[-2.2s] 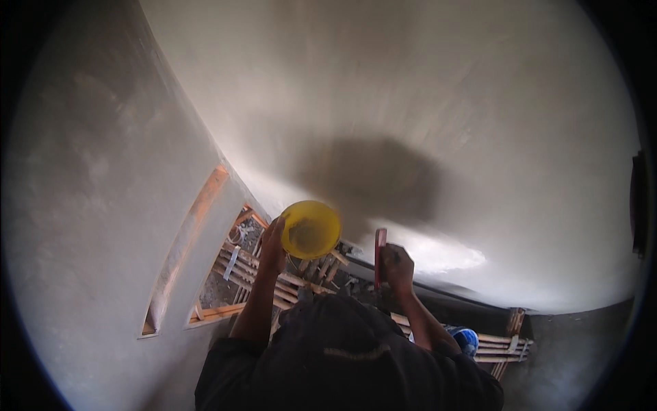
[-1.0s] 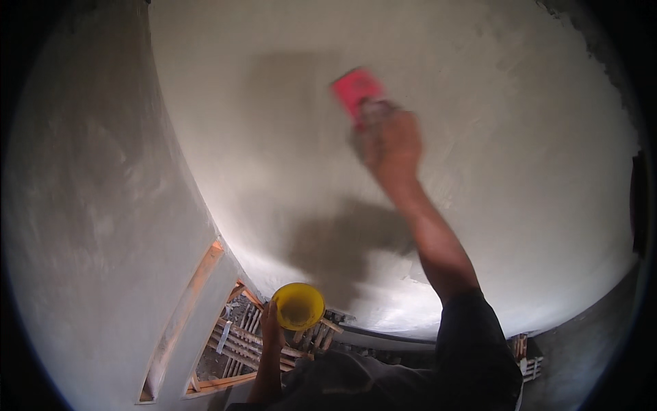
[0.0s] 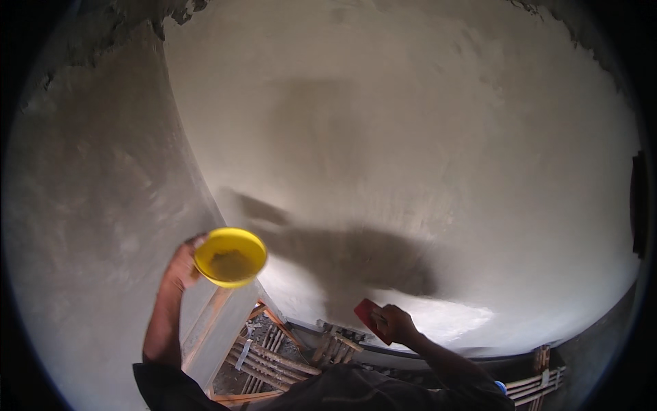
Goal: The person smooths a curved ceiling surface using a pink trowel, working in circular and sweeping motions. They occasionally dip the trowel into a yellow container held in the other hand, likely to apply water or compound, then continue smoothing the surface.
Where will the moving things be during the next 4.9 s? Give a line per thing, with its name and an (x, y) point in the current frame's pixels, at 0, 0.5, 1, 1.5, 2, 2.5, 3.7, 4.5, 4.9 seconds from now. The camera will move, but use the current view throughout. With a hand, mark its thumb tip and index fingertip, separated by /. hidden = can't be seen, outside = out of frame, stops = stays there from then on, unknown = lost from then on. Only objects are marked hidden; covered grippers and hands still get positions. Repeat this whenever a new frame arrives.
yellow plastic bowl: (231, 257) (236, 51) (235, 264) (252, 315) (255, 309) (258, 306) (292, 275) (309, 285) (308, 285)
pink trowel: (374, 321) (380, 341) (431, 216) (295, 174) (312, 94) (333, 137) (343, 325) (351, 326) (350, 323)
left hand: (205, 232)/(219, 233) (210, 21)/(213, 35) (205, 260)/(214, 250) (226, 315)/(236, 310) (229, 310)/(240, 305) (230, 308)/(241, 302) (259, 260)/(272, 253) (272, 267)/(277, 255) (297, 322)/(294, 297)
right hand: (376, 320)/(375, 314) (382, 342)/(380, 334) (438, 231)/(436, 214) (298, 188)/(296, 180) (320, 103)/(324, 102) (353, 112)/(355, 102) (348, 326)/(333, 290) (347, 321)/(334, 303) (345, 321)/(331, 300)

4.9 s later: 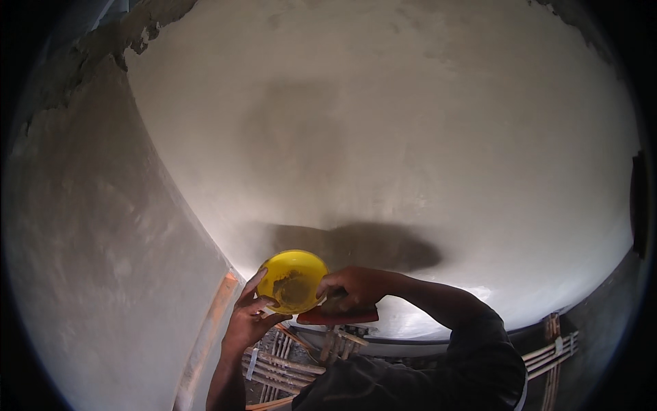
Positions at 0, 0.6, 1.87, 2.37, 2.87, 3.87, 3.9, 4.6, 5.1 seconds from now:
yellow plastic bowl: (293, 282) (213, 71) (242, 292) (244, 292) (243, 289) (281, 291) (283, 290) (342, 334) (361, 302)
pink trowel: (338, 313) (379, 332) (309, 213) (268, 124) (317, 161) (374, 268) (381, 275) (413, 345) (412, 351)
left hand: (288, 319)/(282, 295) (188, 84)/(179, 72) (240, 314)/(235, 312) (241, 313)/(238, 312) (242, 313)/(236, 308) (278, 315)/(269, 309) (280, 315)/(271, 309) (329, 330)/(320, 323) (352, 326)/(346, 317)
right hand: (332, 311)/(317, 294) (379, 327)/(370, 296) (312, 226)/(306, 215) (285, 123)/(283, 118) (338, 154)/(333, 146) (372, 267)/(367, 258) (378, 276)/(374, 268) (413, 340)/(415, 334) (413, 343)/(417, 338)

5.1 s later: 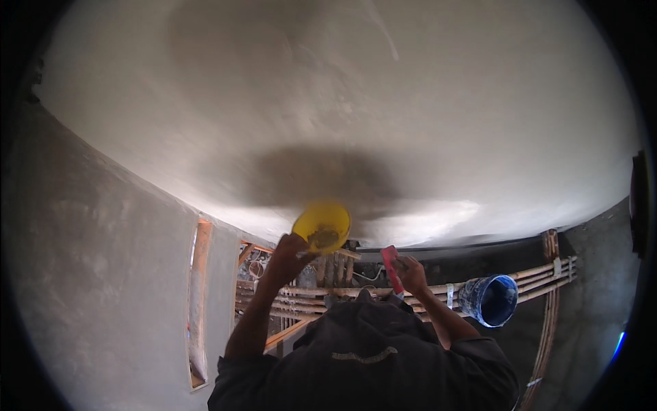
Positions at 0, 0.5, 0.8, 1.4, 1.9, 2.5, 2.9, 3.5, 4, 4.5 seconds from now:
yellow plastic bowl: (321, 227) (292, 264) (281, 272) (258, 261) (259, 263) (260, 257) (259, 259) (261, 256) (265, 249) (273, 246)
pink trowel: (394, 272) (365, 240) (333, 228) (289, 141) (298, 134) (299, 124) (347, 176) (352, 195) (345, 201) (240, 158)
left hand: (315, 256)/(307, 246) (298, 282)/(292, 282) (285, 286)/(281, 289) (257, 273)/(255, 278) (257, 275)/(255, 280) (255, 270)/(253, 274) (255, 270)/(253, 274) (256, 270)/(254, 274) (262, 263)/(259, 267) (269, 260)/(266, 265)
right hand: (394, 264)/(398, 258) (370, 238)/(366, 234) (336, 229)/(335, 222) (293, 144)/(295, 134) (298, 153)/(303, 139) (313, 147)/(305, 130) (356, 183)/(354, 166) (353, 205)/(341, 196) (354, 203)/(351, 195) (255, 165)/(244, 155)

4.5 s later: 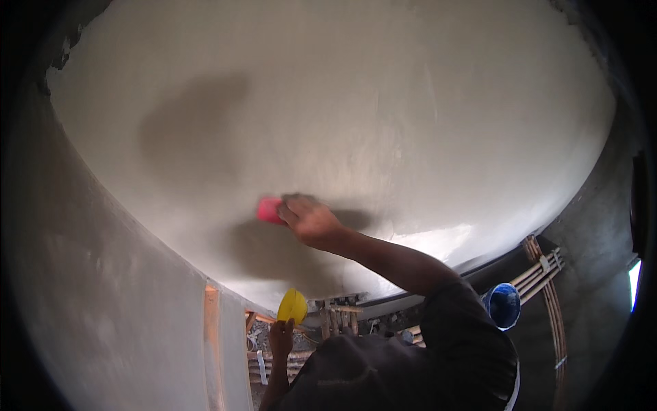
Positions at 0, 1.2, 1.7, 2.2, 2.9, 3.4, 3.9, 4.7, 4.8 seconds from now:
yellow plastic bowl: (293, 307) (278, 307) (283, 307) (287, 303) (425, 287) (499, 294) (512, 294) hidden hidden
pink trowel: (281, 211) (231, 196) (258, 219) (330, 257) (451, 338) (450, 368) (477, 322) (365, 231) (331, 207)
left hand: (291, 321)/(288, 327) (285, 321)/(281, 325) (287, 325)/(283, 326) (297, 313)/(288, 304) (414, 301)/(409, 296) (491, 302)/(490, 297) (461, 303)/(457, 301) (365, 240)/(357, 233) (339, 214)/(324, 207)
right hand: (295, 217)/(287, 207) (241, 196)/(230, 183) (260, 228)/(256, 224) (328, 261)/(328, 258) (456, 334)/(454, 337) (456, 366)/(452, 370) (477, 323)/(477, 321) (438, 243)/(431, 234) (470, 208)/(463, 198)

